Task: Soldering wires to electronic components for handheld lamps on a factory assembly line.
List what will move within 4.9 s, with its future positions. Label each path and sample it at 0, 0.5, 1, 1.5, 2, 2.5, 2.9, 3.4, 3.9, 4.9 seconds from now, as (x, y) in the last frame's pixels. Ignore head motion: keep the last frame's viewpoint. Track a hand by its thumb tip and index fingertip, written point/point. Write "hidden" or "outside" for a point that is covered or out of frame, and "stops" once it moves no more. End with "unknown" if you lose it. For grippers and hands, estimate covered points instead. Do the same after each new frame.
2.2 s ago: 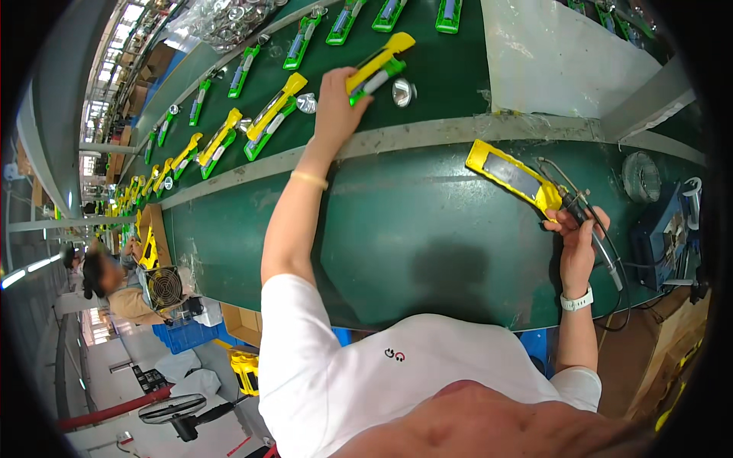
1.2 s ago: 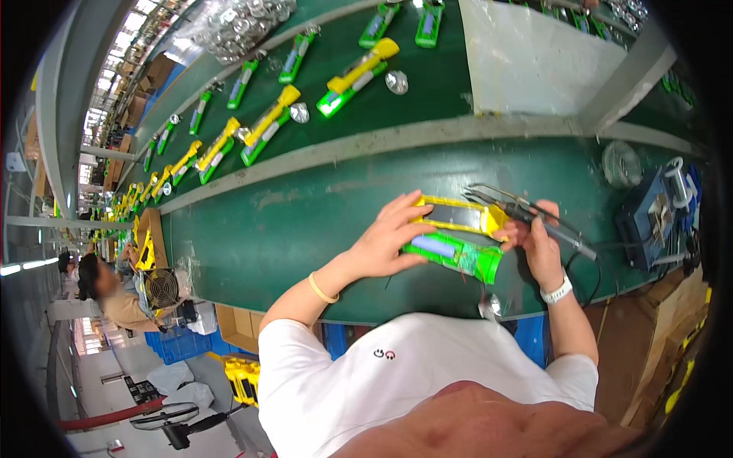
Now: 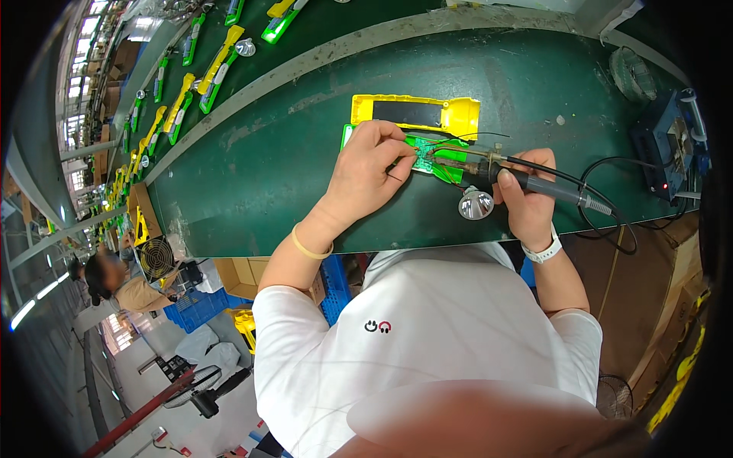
soldering iron: (521, 180) (525, 175) (537, 176) (529, 179) (529, 182) (546, 179) (575, 155) (541, 107) (553, 182) (530, 182)
left hand: (408, 161)/(409, 153) (409, 160)/(410, 153) (393, 162)/(379, 145) (396, 163)/(407, 155) (395, 168)/(416, 160) (397, 167)/(416, 159) (452, 143)/(458, 124) (443, 136)/(437, 130) (404, 162)/(400, 151) (415, 154)/(412, 149)
right hand: (499, 175)/(517, 165) (504, 171)/(521, 160) (521, 171)/(534, 161) (512, 175)/(526, 163) (505, 178)/(521, 167) (537, 173)/(547, 163) (579, 153)/(578, 143) (532, 100)/(538, 90) (550, 174)/(558, 162) (499, 174)/(514, 164)

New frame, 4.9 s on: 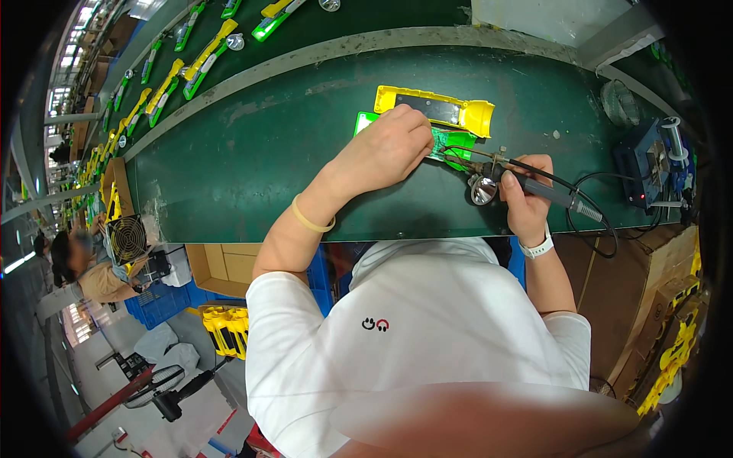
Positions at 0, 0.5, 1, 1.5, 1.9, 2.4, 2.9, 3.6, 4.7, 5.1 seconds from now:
soldering iron: (529, 184) (532, 184) (556, 183) (570, 161) (539, 107) (542, 147) (549, 143) (544, 143) (535, 119) (538, 124)
yellow lamp cover: (433, 110) (433, 110) (433, 110) (433, 110) (433, 110) (440, 115) (440, 117) (435, 116) (443, 122) (455, 128)
left hand: (426, 150)/(425, 145) (426, 149)/(424, 143) (427, 150)/(424, 144) (452, 131)/(452, 113) (447, 120)/(446, 116) (445, 125)/(447, 121) (445, 124)/(447, 121) (444, 124)/(445, 120) (450, 131)/(451, 131) (448, 138)/(443, 120)
right hand: (502, 176)/(515, 168) (502, 174)/(514, 168) (540, 171)/(552, 166) (564, 151)/(569, 148) (526, 100)/(530, 94) (520, 140)/(530, 133) (529, 135)/(539, 131) (529, 135)/(539, 130) (520, 110)/(524, 105) (526, 115)/(530, 111)

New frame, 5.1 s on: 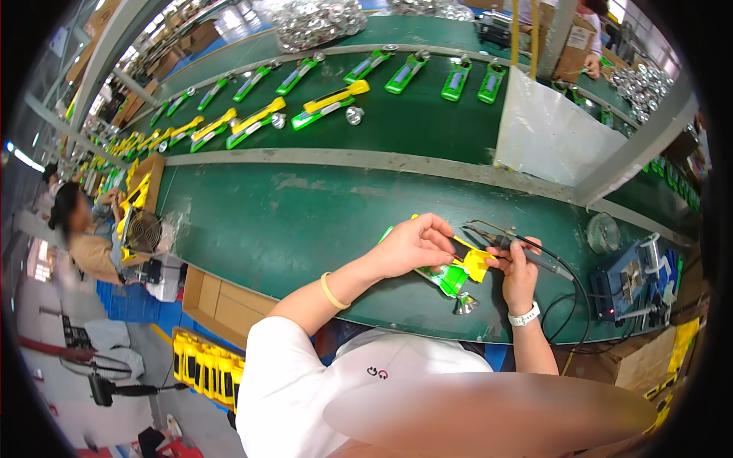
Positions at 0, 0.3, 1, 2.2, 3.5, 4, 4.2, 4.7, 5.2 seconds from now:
soldering iron: (525, 252) (526, 250) (487, 253) (523, 259) (537, 261) (554, 263) (552, 259) (545, 237) (535, 209)
yellow lamp cover: (456, 248) (453, 242) (438, 234) (450, 238) (453, 238) (444, 253) (440, 208) (390, 116) (390, 116)
green lamp body with circuit board: (431, 268) (431, 268) (431, 268) (431, 268) (431, 268) (435, 267) (434, 219) (387, 127) (387, 127)
left hand: (449, 254)/(449, 240) (430, 241)/(431, 234) (412, 231)/(416, 228) (415, 226)/(417, 227) (420, 223)/(422, 222) (409, 267)/(429, 250) (410, 217)/(426, 200) (342, 182)/(339, 154) (204, 400)/(213, 405)
right hand: (516, 244)/(520, 241) (515, 244)/(523, 239) (469, 249)/(482, 243) (511, 250)/(517, 248) (529, 248)/(534, 244) (555, 259)/(555, 255) (557, 260)/(553, 254) (558, 252)/(551, 242) (559, 234)/(551, 225)

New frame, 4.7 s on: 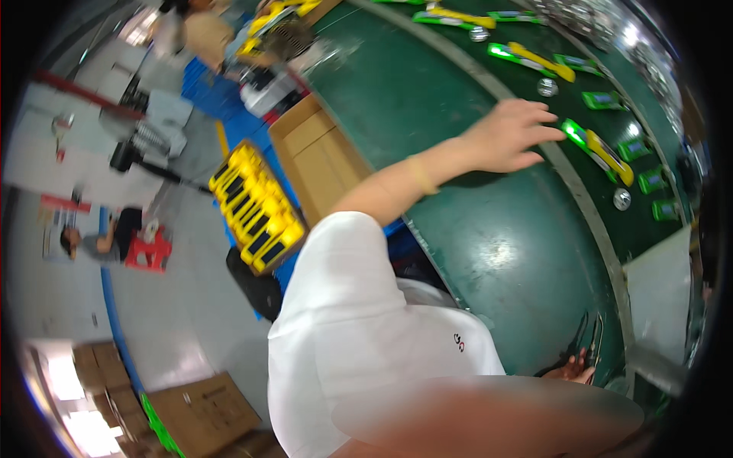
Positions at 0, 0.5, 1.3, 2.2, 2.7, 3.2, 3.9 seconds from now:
soldering iron: (592, 353) (607, 326) hidden hidden (596, 436) hidden hidden
cardboard box: hidden (263, 205) (281, 190) (274, 141) (637, 230) (692, 304) hidden
pile of yellow lamp covers: (257, 206) (257, 206) (238, 222) (242, 177) (631, 218) (683, 315) (639, 347)
left hand: (531, 155)/(553, 134) (220, 218)/(224, 226) (246, 202)/(254, 197) (180, 148)/(196, 126) (629, 159)/(636, 147) unknown
right hand: (587, 374)/(590, 360) (599, 362)/(602, 348) (596, 378)/(599, 362) (591, 374)/(596, 362) (583, 452)/(597, 440) unknown

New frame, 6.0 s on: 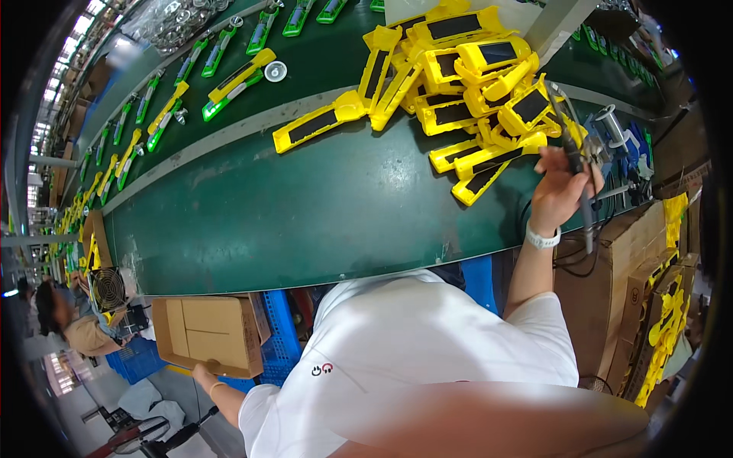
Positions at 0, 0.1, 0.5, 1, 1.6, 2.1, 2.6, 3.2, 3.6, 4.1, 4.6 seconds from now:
soldering iron: (576, 172) (566, 180) (482, 196) (431, 174) (433, 198) (445, 174) (456, 178) (441, 183) (425, 184) (432, 176) (466, 183)
yellow lamp cover: (318, 124) (318, 124) (303, 133) (246, 185) (308, 247) (338, 234) (340, 237) (368, 180) (359, 184) (355, 180) (350, 174)
yellow lamp cover: (481, 181) (481, 181) (464, 184) (358, 201) (368, 211) (378, 170) (347, 151) stops
yellow lamp cover: (377, 69) (377, 69) (364, 65) (324, 119) stops
green lamp body with circuit board: (262, 30) (262, 30) (262, 30) (262, 30) (262, 30) (262, 30) (262, 30) (262, 30) (247, 37) (349, 221) (358, 220)
left hand: (192, 357)/(193, 355) (164, 333)/(153, 343) (382, 124)/(370, 86) (281, 196)/(264, 146) (353, 250)/(345, 229) (358, 188)/(358, 161) (317, 252)/(323, 228) (315, 108)/(303, 81) (253, 55)/(239, 51) (323, 234)/(326, 201) (331, 242)/(320, 196)
right hand: (587, 179)/(590, 162) (572, 199)/(579, 178) (479, 212)/(495, 184) (423, 181)/(431, 157) (424, 205)/(433, 185) (442, 181)/(448, 163) (460, 186)/(463, 170) (432, 190)/(444, 166) (420, 197)/(427, 177) (424, 178)/(425, 161) (473, 193)/(473, 172)

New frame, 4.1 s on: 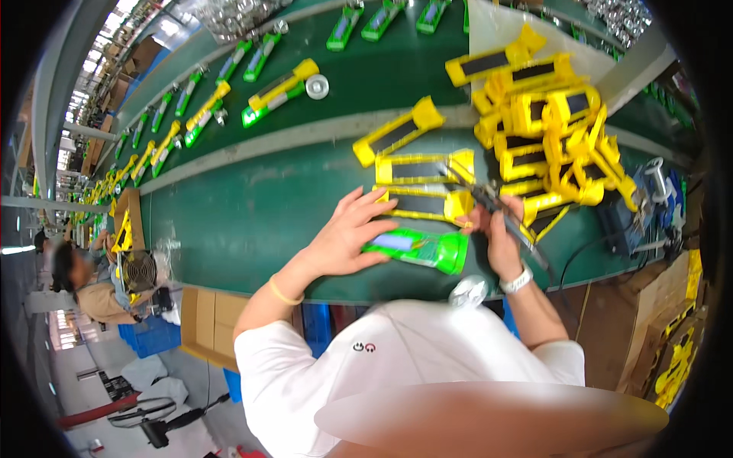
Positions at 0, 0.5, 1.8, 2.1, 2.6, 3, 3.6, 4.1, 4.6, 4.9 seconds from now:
soldering iron: (502, 214) (536, 228) (503, 250) (503, 246) (508, 243) (510, 243) (507, 249) (523, 245) (536, 245) (534, 243)
green lamp body with circuit board: (417, 247) (423, 246) (410, 226) (409, 226) (410, 225) stops
left hand: (386, 257)/(396, 223) (391, 265)/(389, 217) (412, 234)/(414, 228) (411, 234)/(413, 229) (414, 232)/(411, 220) (391, 248)/(387, 240) (399, 243)/(420, 232) (399, 242)/(421, 232) (461, 216)/(463, 205) (435, 219)/(437, 212)
right hand: (495, 215)/(496, 198) (543, 239)/(542, 217) (479, 248)/(494, 238) (477, 246)/(493, 235) (492, 241)/(501, 231) (496, 242)/(505, 233) (485, 246)/(497, 239) (514, 239)/(520, 229) (539, 241)/(540, 230) (536, 242)/(538, 231)

